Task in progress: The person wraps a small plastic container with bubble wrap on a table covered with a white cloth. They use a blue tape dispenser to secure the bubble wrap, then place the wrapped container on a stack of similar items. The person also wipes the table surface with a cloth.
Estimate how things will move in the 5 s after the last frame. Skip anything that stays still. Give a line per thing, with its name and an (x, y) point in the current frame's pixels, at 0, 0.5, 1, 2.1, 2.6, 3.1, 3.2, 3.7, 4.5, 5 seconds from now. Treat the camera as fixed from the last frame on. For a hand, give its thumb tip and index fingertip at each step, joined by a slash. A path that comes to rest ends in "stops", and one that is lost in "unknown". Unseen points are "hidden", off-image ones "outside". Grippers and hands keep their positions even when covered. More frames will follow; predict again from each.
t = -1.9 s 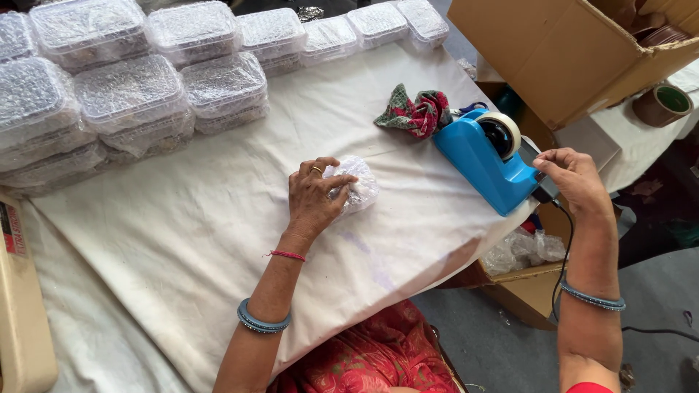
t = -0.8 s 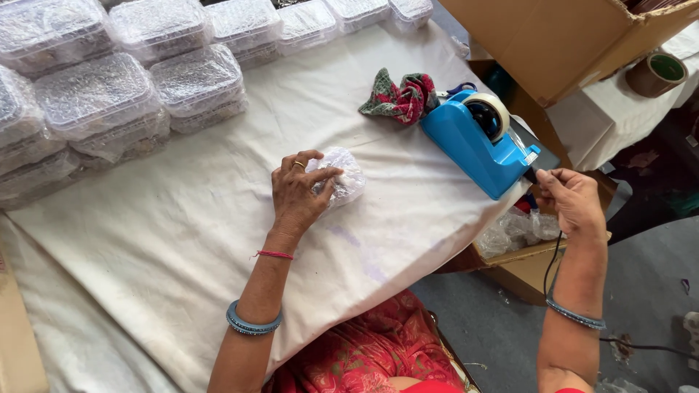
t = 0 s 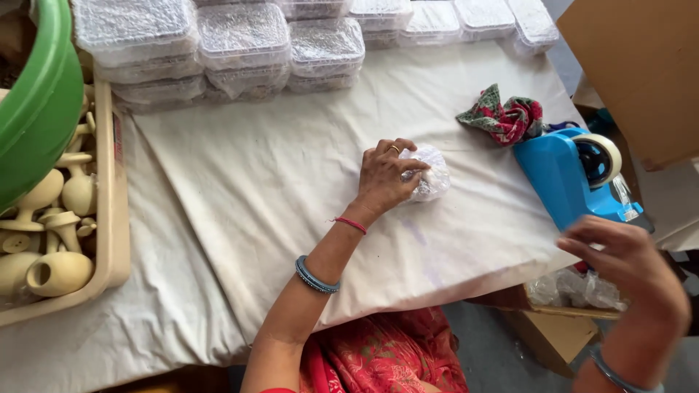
left hand: (419, 177)/(426, 173) (421, 177)/(426, 172) (421, 178)/(425, 172) (422, 178)/(426, 173) (423, 179)/(426, 173) (421, 176)/(423, 170) (422, 176)/(423, 169) (423, 176)/(419, 146) (421, 178)/(418, 147) (422, 176)/(415, 139)
right hand: (562, 247)/(563, 242) (455, 181)/(448, 157) (440, 189)/(433, 169) (445, 183)/(439, 164) (439, 174)/(434, 151) (455, 182)/(429, 162) (443, 178)/(427, 163) (444, 167)/(431, 145) (447, 169)/(440, 154) (436, 166)/(424, 150)

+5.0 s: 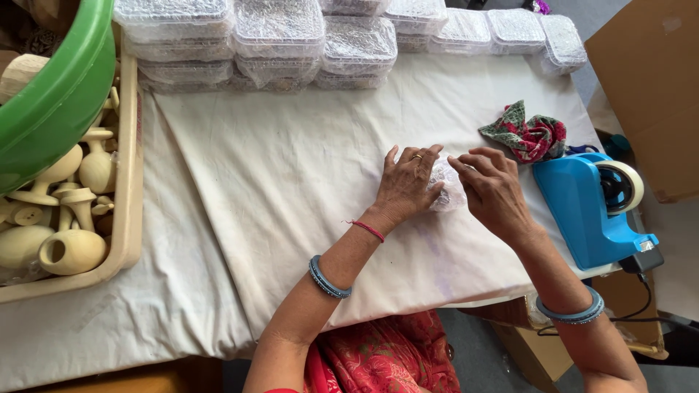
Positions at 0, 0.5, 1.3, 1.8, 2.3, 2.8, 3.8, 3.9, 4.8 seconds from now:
left hand: (441, 185)/(439, 147) (440, 183)/(438, 171) (440, 183)/(434, 178) (438, 183)/(433, 179) (439, 182)/(433, 178) (440, 182)/(434, 179) (441, 185)/(435, 182) (438, 185)/(433, 181) (434, 185)/(429, 179)
right hand: (459, 177)/(450, 159) (470, 189)/(452, 176) (483, 195)/(486, 175) (470, 182)/(470, 179) (464, 179)/(448, 163) (467, 189)/(461, 181) (502, 205)/(505, 192) (574, 216)/(583, 205) (629, 227)/(629, 224)

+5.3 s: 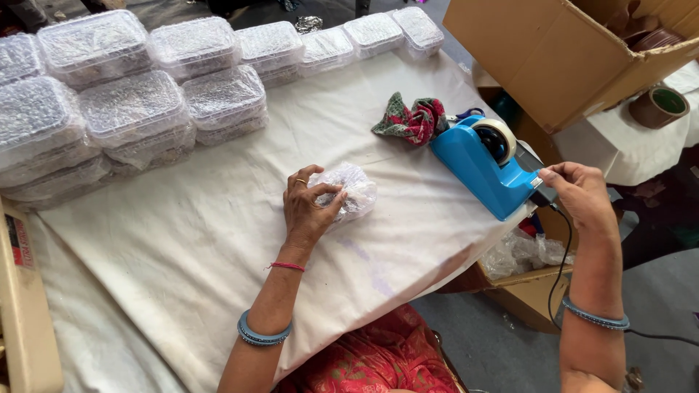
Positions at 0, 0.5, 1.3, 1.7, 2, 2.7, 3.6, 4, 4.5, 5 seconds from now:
right hand: (543, 171)/(543, 173) (548, 195)/(546, 195) (464, 196)/(464, 194) (347, 175)/(352, 173) (341, 176)/(343, 174) (336, 174)/(343, 166) (337, 158)/(338, 147) (347, 179)/(339, 159) (344, 174)/(339, 167) (346, 161)/(345, 157)

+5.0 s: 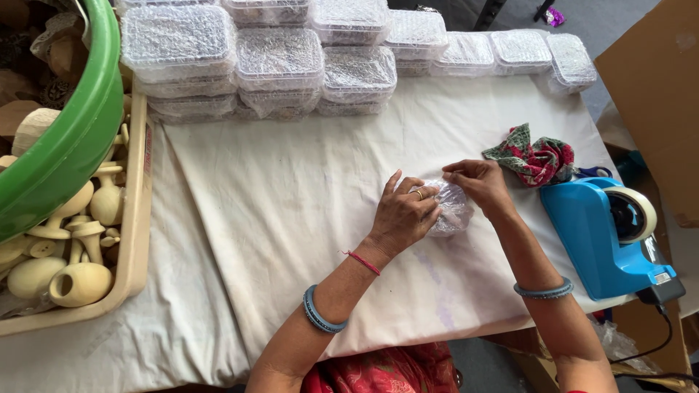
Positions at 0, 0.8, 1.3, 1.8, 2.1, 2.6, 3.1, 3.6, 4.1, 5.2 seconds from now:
small bubble-wrapped plastic container: (444, 207) (443, 206) (442, 209) (445, 210) (440, 209) (448, 201) (434, 207) (420, 190) (421, 196) (420, 196)
left hand: (440, 210)/(433, 208) (442, 211)/(438, 208) (442, 211)/(436, 207) (442, 211)/(436, 209) (440, 213)/(435, 207) (452, 213)/(451, 168) (444, 199)/(438, 182) (421, 168)/(408, 167) (428, 220)/(430, 181) (422, 221)/(422, 202)
right hand: (446, 176)/(445, 170) (440, 169)/(444, 164) (444, 183)/(442, 179) (444, 178)/(436, 164) (446, 200)/(454, 200) (456, 212)/(470, 177) (454, 217)/(458, 185) (459, 225)/(463, 204) (437, 195)/(440, 190) (675, 270)/(677, 262)

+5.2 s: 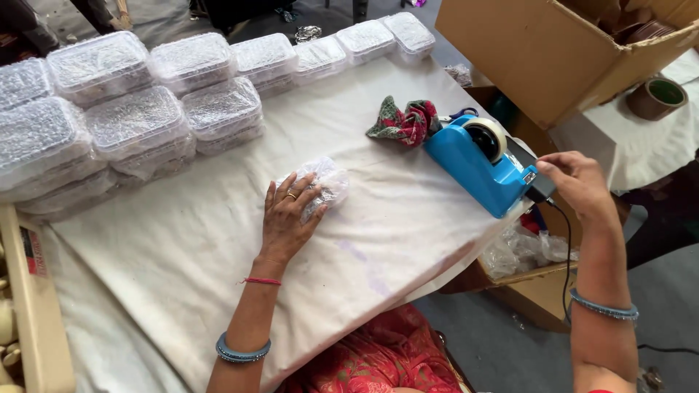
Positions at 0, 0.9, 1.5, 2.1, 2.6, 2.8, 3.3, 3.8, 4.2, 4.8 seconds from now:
right hand: (542, 164)/(543, 157) (549, 173)/(548, 174) (553, 185)/(552, 187) (402, 189)/(403, 186) (314, 155)/(322, 156) (315, 157)/(315, 155) (340, 183)/(317, 158) (356, 187)/(312, 156) (362, 192)/(318, 163) (361, 200)/(322, 171)

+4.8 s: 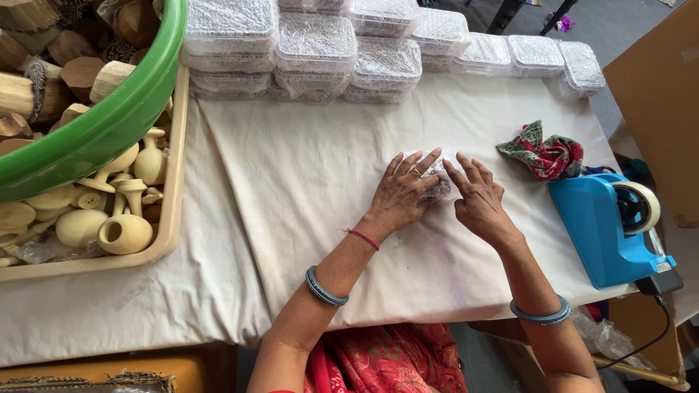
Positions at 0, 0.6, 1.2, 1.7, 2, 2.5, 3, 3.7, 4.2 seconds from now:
right hand: (467, 207)/(444, 163) (478, 195)/(473, 181) (452, 177)/(454, 165) (456, 168)/(459, 166) (450, 170)/(456, 168) (462, 155)/(463, 154) (457, 183)/(453, 168) (682, 260)/(680, 252) (677, 256)/(675, 257)

